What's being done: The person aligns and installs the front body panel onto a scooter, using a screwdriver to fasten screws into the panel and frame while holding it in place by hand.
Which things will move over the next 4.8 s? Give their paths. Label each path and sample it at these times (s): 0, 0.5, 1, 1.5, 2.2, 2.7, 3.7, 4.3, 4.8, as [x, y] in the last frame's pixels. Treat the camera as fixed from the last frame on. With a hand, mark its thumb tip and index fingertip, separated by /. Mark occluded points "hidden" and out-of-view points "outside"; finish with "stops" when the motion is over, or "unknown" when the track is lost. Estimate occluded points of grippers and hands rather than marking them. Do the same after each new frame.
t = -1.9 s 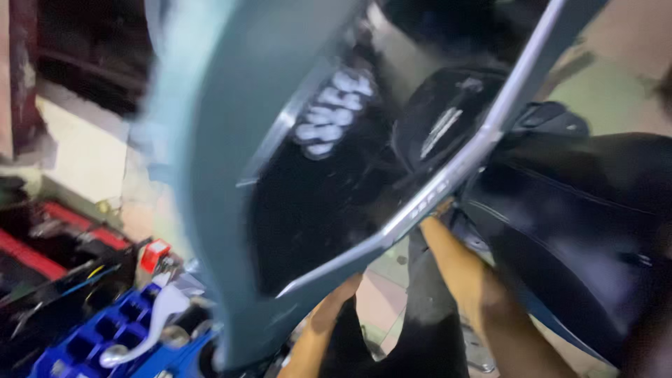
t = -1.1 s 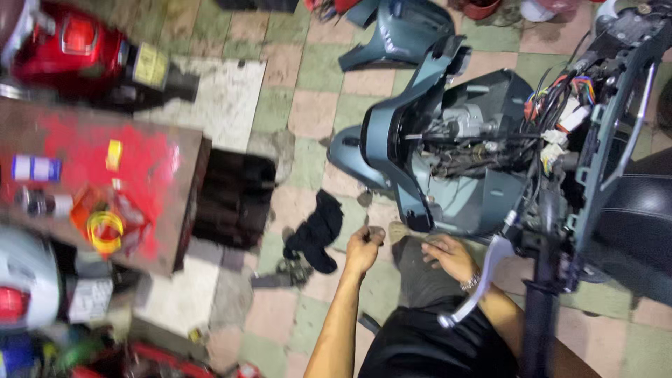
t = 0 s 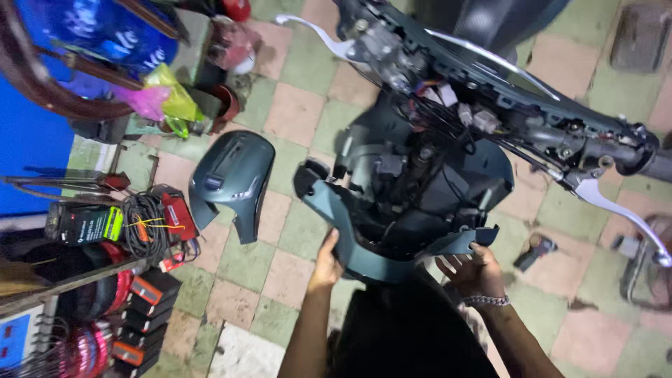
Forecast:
teal front headlight cover panel: [383, 255] [386, 261] [413, 222] [419, 216] [427, 215] [421, 219] [419, 201] [411, 209] [423, 228]
left hand: [337, 232]/[344, 222] [323, 222]/[341, 205] [359, 161]/[373, 156] [358, 160]/[373, 151] [367, 153]/[384, 170] [331, 102]/[355, 94] [328, 72]/[359, 61] [326, 68]/[363, 60] [319, 127]/[362, 122]
right hand: [476, 246]/[462, 242] [482, 270]/[452, 262] [497, 250]/[468, 238] [506, 245]/[476, 229] [527, 247]/[493, 222] [538, 238]/[508, 211] [539, 235]/[500, 205] [526, 250]/[478, 229] [557, 254]/[528, 221]

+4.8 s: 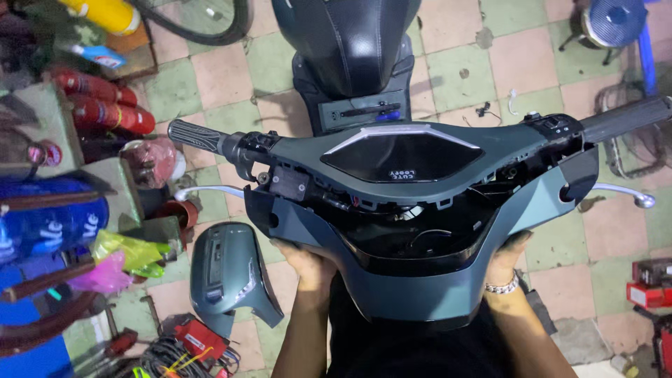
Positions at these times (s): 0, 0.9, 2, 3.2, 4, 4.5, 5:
teal front headlight cover panel: [412, 279] [423, 274] [415, 284] [420, 260] [423, 261] [422, 265] [417, 266]
left hand: [269, 244]/[303, 214] [308, 266]/[310, 232] [252, 237]/[271, 213] [250, 235]/[264, 213] [248, 234]/[259, 217] [249, 242]/[264, 223] [237, 249]/[255, 228]
right hand: [533, 236]/[493, 209] [520, 209]/[474, 194] [568, 186]/[542, 168] [574, 142]/[545, 126] [535, 183]/[535, 148] [552, 177]/[525, 149] [548, 179]/[501, 166]

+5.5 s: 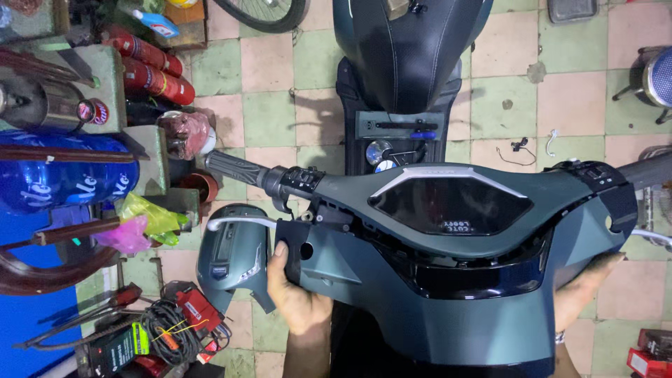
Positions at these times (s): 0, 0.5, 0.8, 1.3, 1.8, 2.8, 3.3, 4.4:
teal front headlight cover panel: [472, 307] [447, 314] [455, 312] [457, 312] [441, 299] [506, 331] [513, 307] [632, 290]
scooter handlebar with dashboard: [449, 207] [449, 207] [449, 207] [449, 207] [449, 207] [447, 215] [433, 208] [555, 235]
left hand: [281, 249]/[296, 232] [263, 232]/[284, 213] [247, 241]/[262, 226] [280, 209]/[287, 213] [425, 329]/[405, 257] [640, 252]/outside [631, 218]/[616, 183] outside/[655, 158]
right hand: [614, 256]/[592, 217] [588, 270]/[596, 236] [537, 254]/[597, 255] [583, 275]/[562, 246] [570, 268]/[521, 282] [578, 256]/[562, 233] [574, 254]/[618, 255] outside

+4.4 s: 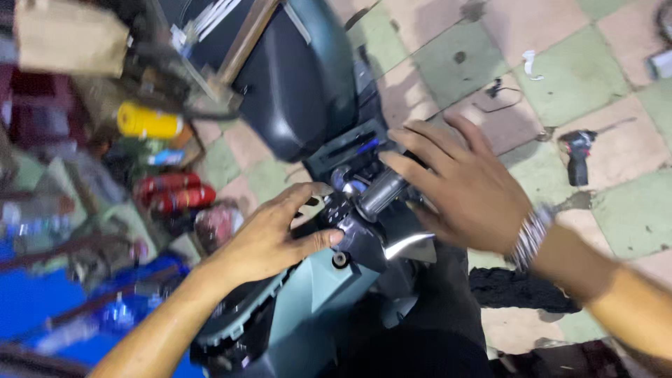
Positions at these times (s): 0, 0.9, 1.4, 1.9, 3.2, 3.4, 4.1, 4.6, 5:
teal front headlight cover panel: [310, 320] outside outside outside outside outside [278, 328] [280, 333] [280, 311]
scooter handlebar with dashboard: [242, 299] [205, 272] [233, 307] [255, 287] [250, 288] [246, 288] [229, 276] [219, 279] [221, 302]
left hand: [338, 240]/[327, 191] [411, 274]/[398, 262] [381, 207]/[378, 207] [391, 191]/[387, 187] [401, 178]/[389, 168] [431, 225]/[406, 225] [338, 237]/[333, 293] [325, 256]/[318, 268] [337, 275]/[323, 264]
right hand: [414, 196]/[397, 147] [392, 194]/[395, 197] [421, 187]/[424, 165] [433, 170]/[427, 170] [422, 178]/[419, 176] [402, 170]/[384, 184] [357, 199]/[304, 207] [363, 211]/[302, 218] [368, 250]/[288, 256]

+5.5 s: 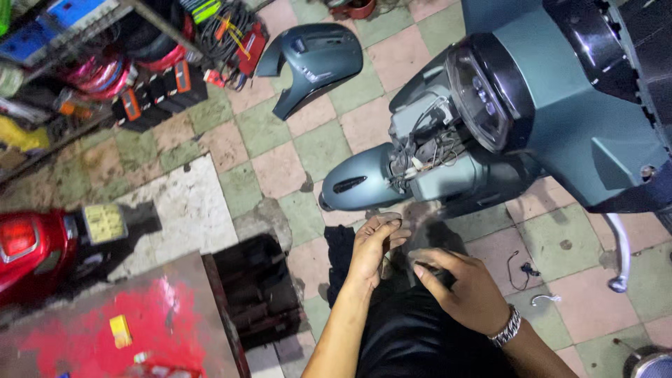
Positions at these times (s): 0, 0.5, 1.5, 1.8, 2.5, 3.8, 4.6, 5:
teal front headlight cover panel: [556, 89] [556, 89] [483, 93] [475, 91] [459, 16] outside [456, 16] [467, 23]
scooter handlebar with dashboard: [653, 53] [653, 53] [591, 9] [571, 109] [506, 82] outside [552, 17] [567, 20]
left hand: [392, 223]/[398, 216] [332, 157]/[341, 154] outside [476, 14]/[494, 24] outside/[476, 6] outside outside outside
right hand: [421, 270]/[417, 253] [354, 155]/[361, 145] [443, 39]/[454, 42] [469, 37]/[468, 24] outside/[447, 5] outside outside outside

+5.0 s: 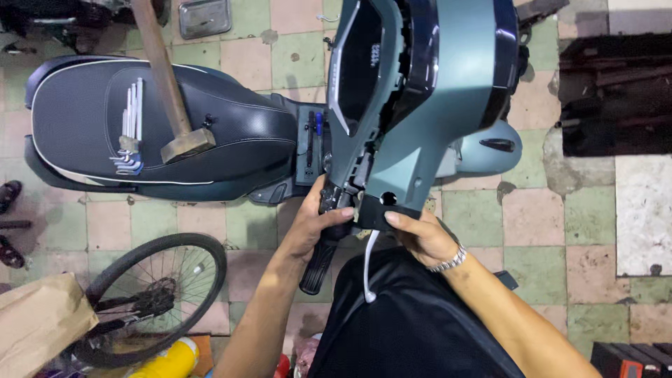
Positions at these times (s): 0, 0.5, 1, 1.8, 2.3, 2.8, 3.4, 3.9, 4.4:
teal front headlight cover panel: [452, 79] [455, 87] [440, 89] [435, 87] [453, 88] [458, 90] [465, 162] hidden hidden
scooter handlebar with dashboard: [359, 65] [367, 71] [359, 78] [358, 82] [367, 84] [374, 87] [352, 92] stops
yellow-handled screwdriver: [368, 142] [368, 142] [368, 142] [368, 142] [368, 142] [368, 142] [368, 142] [368, 142] [358, 130]
left hand: [350, 214]/[347, 173] [344, 188]/[355, 180] [341, 184]/[350, 165] [353, 215]/[354, 173] [337, 227]/[353, 187] [347, 232]/[337, 175] [310, 220]/[314, 212] [326, 134]/[329, 130] [340, 122]/[336, 110]
right hand: [392, 217]/[382, 199] [404, 207]/[406, 169] [398, 178]/[396, 161] [367, 196]/[408, 160] [376, 210]/[408, 163] [379, 213]/[405, 161] [401, 209]/[400, 201] [303, 197]/[308, 194] [334, 238]/[343, 231]

